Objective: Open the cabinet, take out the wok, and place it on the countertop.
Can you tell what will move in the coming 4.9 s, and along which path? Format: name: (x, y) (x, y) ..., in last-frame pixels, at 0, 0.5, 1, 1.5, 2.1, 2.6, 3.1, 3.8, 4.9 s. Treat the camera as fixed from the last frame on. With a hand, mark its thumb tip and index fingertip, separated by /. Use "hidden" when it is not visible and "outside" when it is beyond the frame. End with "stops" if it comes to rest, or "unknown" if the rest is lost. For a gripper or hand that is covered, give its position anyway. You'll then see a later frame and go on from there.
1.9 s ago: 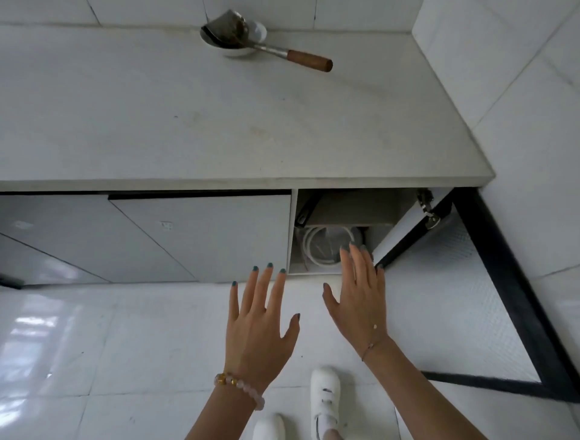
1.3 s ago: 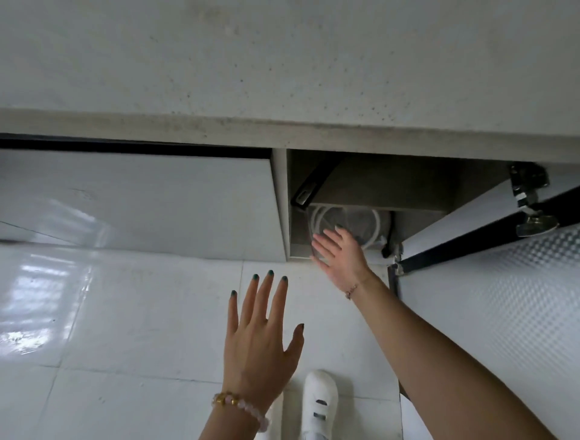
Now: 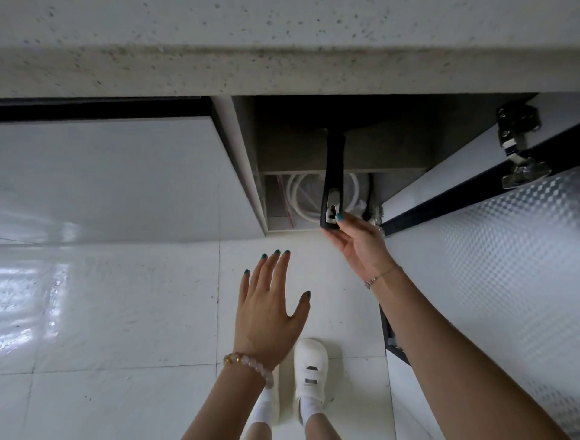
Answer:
black wok with long handle: (337, 113) (343, 118) (337, 119) (339, 136) (347, 161) (380, 244) (468, 318) hidden hidden
left hand: (310, 289)/(290, 253) (337, 202)/(352, 210) (341, 221)/(337, 225) (330, 267)/(327, 271) (331, 317)/(328, 326) outside outside unknown
right hand: (335, 218)/(331, 212) (345, 247)/(336, 242) (373, 226)/(359, 227) (312, 211)/(306, 216) (306, 258)/(321, 266) (305, 347)/(323, 361) outside unknown

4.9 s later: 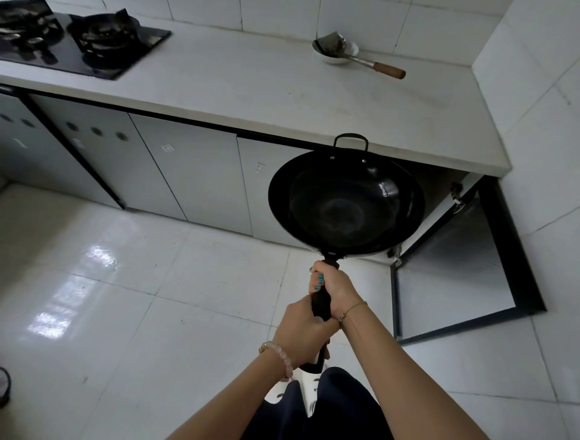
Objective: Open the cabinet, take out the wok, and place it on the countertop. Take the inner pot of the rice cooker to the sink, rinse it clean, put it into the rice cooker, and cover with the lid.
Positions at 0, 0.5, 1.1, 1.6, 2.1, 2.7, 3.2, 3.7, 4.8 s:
black wok with long handle: (345, 201) (311, 161) (299, 71) (293, 62) (277, 45) stops
grey cabinet door with black frame: (458, 270) (458, 270) (458, 270) (458, 270) (458, 270) (458, 270) (458, 270) (458, 270) (424, 243)
left hand: (331, 319)/(330, 318) (303, 280)/(301, 279) (300, 146)/(298, 144) (287, 111)/(285, 112) (263, 86)/(262, 83) (265, 89)/(263, 91) (278, 77)/(279, 56) (385, 118)/(386, 87) (404, 176)/(402, 145)
right hand: (309, 273)/(316, 276) (278, 236)/(287, 236) (275, 127)/(283, 122) (269, 102)/(275, 97) (253, 79)/(255, 74) (253, 72)/(253, 79) (312, 79)/(316, 79) (426, 197)/(445, 181) (437, 233)/(438, 230)

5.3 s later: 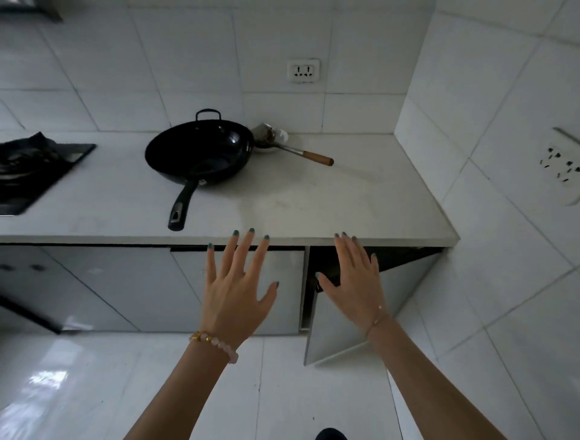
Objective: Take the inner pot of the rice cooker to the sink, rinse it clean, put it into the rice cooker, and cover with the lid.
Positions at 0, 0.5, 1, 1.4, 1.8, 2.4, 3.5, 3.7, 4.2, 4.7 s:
left hand: (274, 282)/(262, 241) (197, 255)/(171, 216) (111, 237)/(80, 203) outside outside outside unknown
right hand: (319, 270)/(337, 234) (252, 222)/(268, 178) (169, 200)/(186, 157) (53, 177)/(75, 135) outside outside outside outside unknown

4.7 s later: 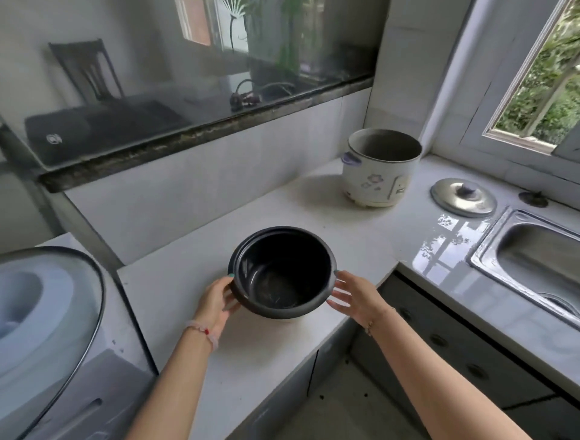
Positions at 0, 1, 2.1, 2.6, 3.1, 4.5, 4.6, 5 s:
rice cooker inner pot: (282, 272) (480, 251) outside (574, 307) (578, 302) (571, 305) stops
left hand: (235, 279)/(240, 276) (389, 224)/(399, 229) outside/(565, 261) (565, 269)/(549, 259) (567, 267)/(544, 257) (538, 275)/(537, 269) stops
right hand: (333, 273)/(327, 278) (548, 274)/(540, 276) outside outside outside outside outside outside

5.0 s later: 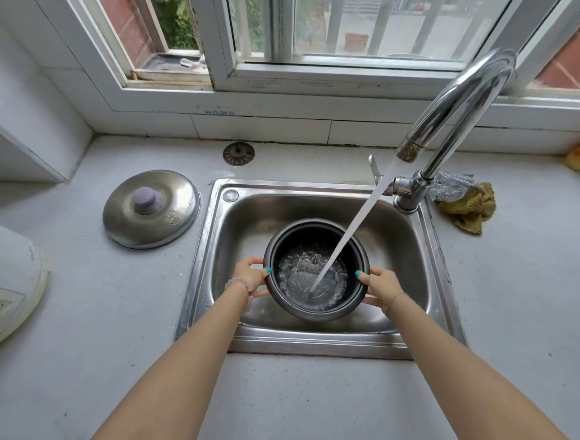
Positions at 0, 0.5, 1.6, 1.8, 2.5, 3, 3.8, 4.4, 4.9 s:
rice cooker inner pot: (316, 269) (316, 269) (308, 258) (315, 244) (332, 263) (317, 267) (324, 223) (339, 234) (331, 264)
left hand: (268, 272)/(268, 263) (267, 273)/(269, 263) (250, 249)/(252, 238) (257, 240)/(259, 229) (274, 259)/(274, 257) (266, 238)/(262, 240) (272, 221)/(268, 209) (292, 262)/(290, 251) (275, 267)/(275, 264)
right hand: (357, 276)/(355, 274) (358, 274)/(354, 275) (359, 266)/(356, 267) (366, 249)/(362, 252) (381, 242)/(382, 244) (368, 259)/(368, 262) (374, 240)/(369, 234) (378, 219)/(372, 207) (378, 240)/(388, 251)

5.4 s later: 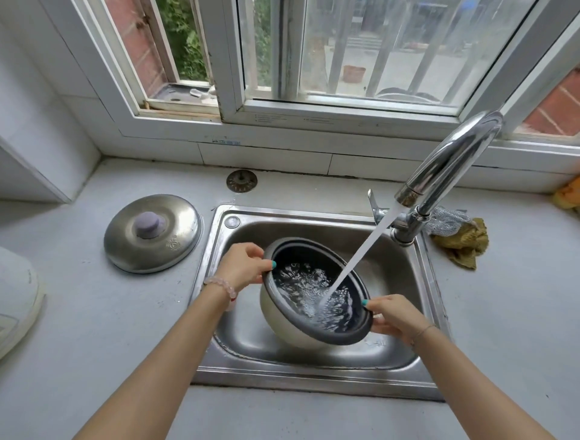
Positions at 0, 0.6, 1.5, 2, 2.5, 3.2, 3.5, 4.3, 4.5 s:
rice cooker inner pot: (314, 292) (325, 282) (332, 289) (336, 293) (348, 290) (338, 287) (358, 285) (342, 297) (337, 301)
left hand: (273, 263)/(269, 258) (277, 294)/(277, 286) (291, 312)/(305, 307) (293, 325)/(305, 320) (303, 334)/(313, 334) (294, 294)/(294, 280) (328, 269)/(327, 260) (292, 301)/(294, 290) (285, 320)/(288, 312)
right hand: (365, 308)/(360, 308) (363, 283)/(366, 278) (363, 328)/(363, 307) (385, 309)/(372, 302) (385, 302)/(377, 287) (377, 337)/(368, 329) (363, 345)/(353, 336) (373, 348)/(361, 333) (376, 347)/(368, 337)

